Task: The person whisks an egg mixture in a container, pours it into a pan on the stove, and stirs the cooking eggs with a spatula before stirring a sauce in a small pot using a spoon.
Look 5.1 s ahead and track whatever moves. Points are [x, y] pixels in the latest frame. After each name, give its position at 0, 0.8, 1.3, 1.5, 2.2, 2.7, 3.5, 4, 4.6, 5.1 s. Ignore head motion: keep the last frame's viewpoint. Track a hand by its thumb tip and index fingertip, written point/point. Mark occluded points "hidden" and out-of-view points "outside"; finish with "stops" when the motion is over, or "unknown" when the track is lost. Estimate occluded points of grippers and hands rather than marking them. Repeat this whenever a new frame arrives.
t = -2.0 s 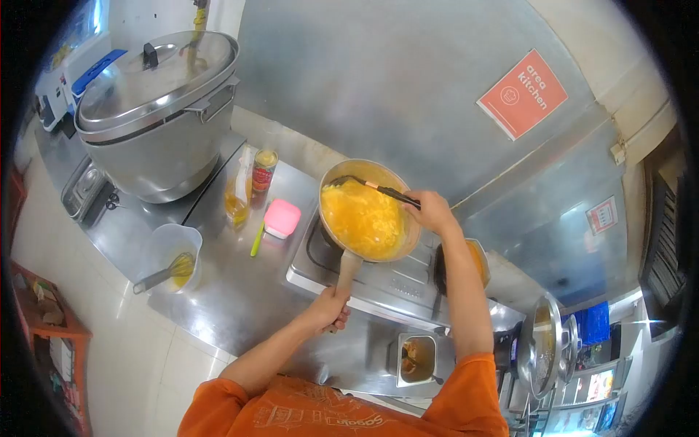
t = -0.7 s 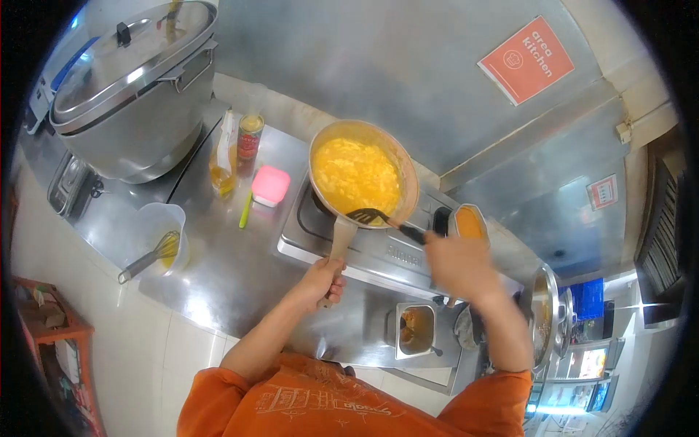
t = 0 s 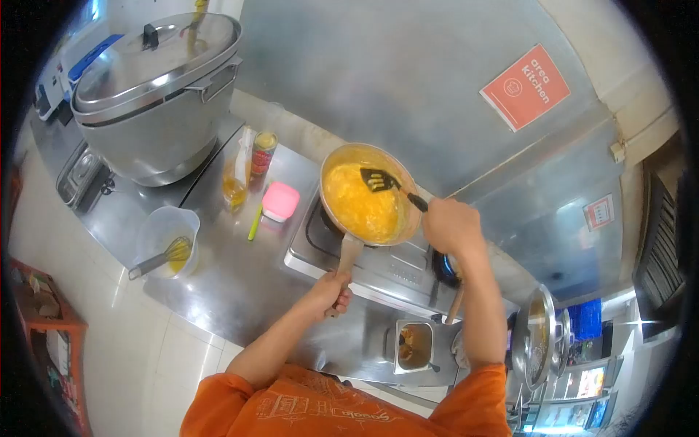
black slotted spatula: [400, 189] [400, 189] [379, 164] [373, 176] [421, 224] [426, 196] [398, 186] [356, 216] [406, 196] [386, 165]
right hand: [429, 215]/[430, 218] [423, 205]/[428, 207] [409, 185]/[411, 180] [415, 191]/[414, 181] [437, 255]/[436, 237] [461, 225]/[460, 218] [414, 210]/[417, 211] [365, 266]/[374, 244] [432, 211]/[436, 212] [408, 189]/[414, 187]

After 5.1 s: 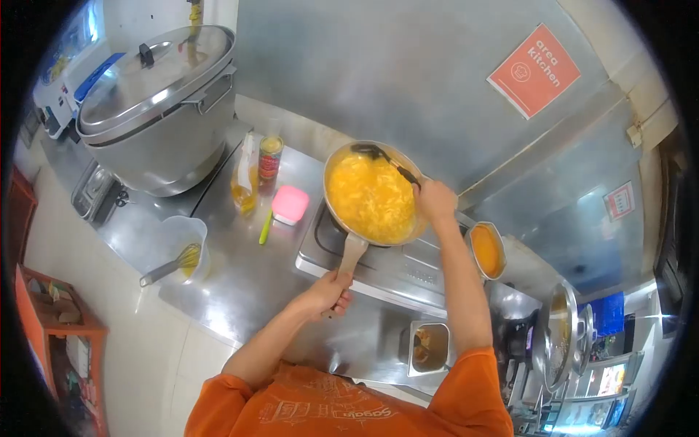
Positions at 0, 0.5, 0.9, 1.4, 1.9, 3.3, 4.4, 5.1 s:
frying pan with beige handle: [375, 194] [384, 196] [393, 198] [400, 198] [393, 196] [375, 193] [380, 193] [382, 195]
black slotted spatula: [391, 162] [416, 189] [445, 220] [407, 196] [406, 235] [407, 181] [435, 191] [398, 178]
left hand: [351, 273]/[347, 281] [339, 271]/[335, 277] [330, 255]/[323, 264] [350, 261]/[342, 273] [365, 268]/[361, 278] [366, 274]/[365, 277] [367, 276]/[366, 279] [362, 276]/[358, 280]
right hand: [416, 185]/[422, 183] [465, 206]/[461, 189] [492, 218]/[483, 208] [427, 222]/[425, 221] [424, 279]/[426, 258] [434, 206]/[433, 195] [449, 198]/[454, 203] [441, 193]/[447, 185]

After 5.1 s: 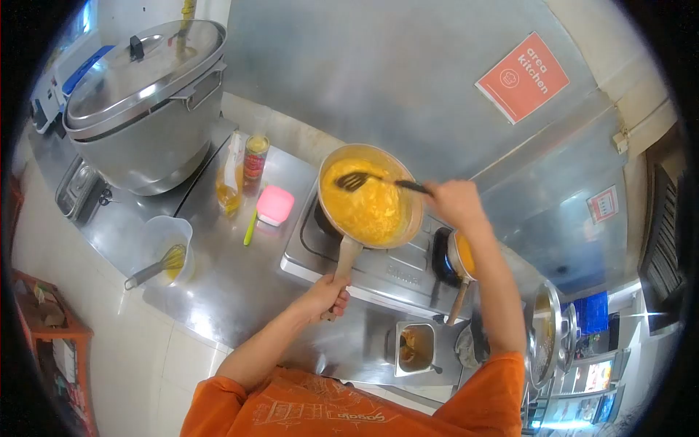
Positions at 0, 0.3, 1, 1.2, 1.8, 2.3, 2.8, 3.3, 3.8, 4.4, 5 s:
black slotted spatula: [387, 180] [422, 209] [422, 196] [413, 188] [404, 161] [404, 195] [399, 215] [403, 195] [353, 198] [397, 237] [412, 196]
right hand: [429, 195]/[435, 188] [446, 193]/[457, 193] [446, 180]/[450, 177] [431, 180]/[441, 179] [431, 155]/[434, 151] [411, 167]/[410, 162] [430, 190]/[433, 191] [457, 221]/[459, 212] [369, 235]/[374, 239] [437, 250]/[442, 252] [441, 221]/[440, 205]

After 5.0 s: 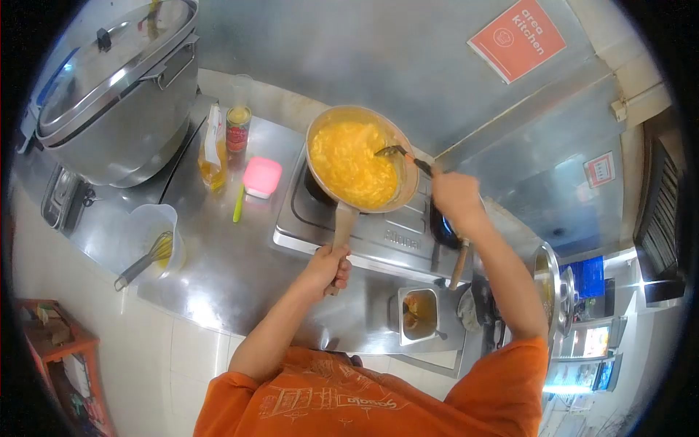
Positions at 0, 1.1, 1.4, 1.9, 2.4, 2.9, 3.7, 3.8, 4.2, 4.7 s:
black slotted spatula: [407, 156] [404, 149] [355, 186] [366, 147] [387, 135] [377, 165] [377, 207] stops
small black ladle spoon: [423, 322] [423, 322] [423, 322] [423, 322] [423, 322] [423, 322] [423, 322] [423, 322] [436, 313] [506, 291]
left hand: [348, 246]/[345, 253] [348, 246]/[345, 253] [348, 245]/[345, 253] [348, 246]/[346, 252] [350, 248]/[346, 253] [351, 248]/[348, 253] [343, 257]/[351, 262] [340, 255]/[351, 265] [307, 285]/[308, 290] [342, 305]/[338, 305]
right hand: [440, 181]/[438, 165] [439, 171]/[444, 181] [374, 233]/[383, 226] [391, 181]/[395, 176] [413, 154]/[418, 155] [427, 182]/[422, 169] [455, 301]/[471, 297] [463, 324]/[477, 328] [439, 317]/[437, 316] [506, 304]/[498, 301]

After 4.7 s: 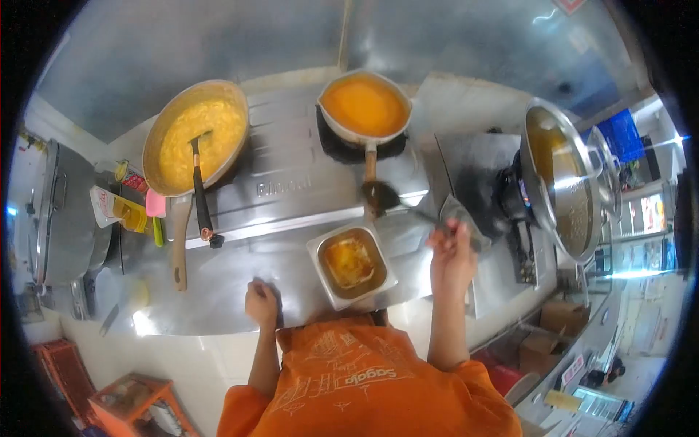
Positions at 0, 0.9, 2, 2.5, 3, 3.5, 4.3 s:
small black ladle spoon: [413, 210] [370, 110] [351, 106] [362, 112] [351, 110] [371, 106] [367, 103]
right hand: [463, 223]/[448, 220] [375, 105]/[376, 102] [360, 96]/[364, 95] [375, 108]/[376, 101] [363, 102]/[365, 101] [381, 102]/[382, 98] [389, 94]/[390, 88]

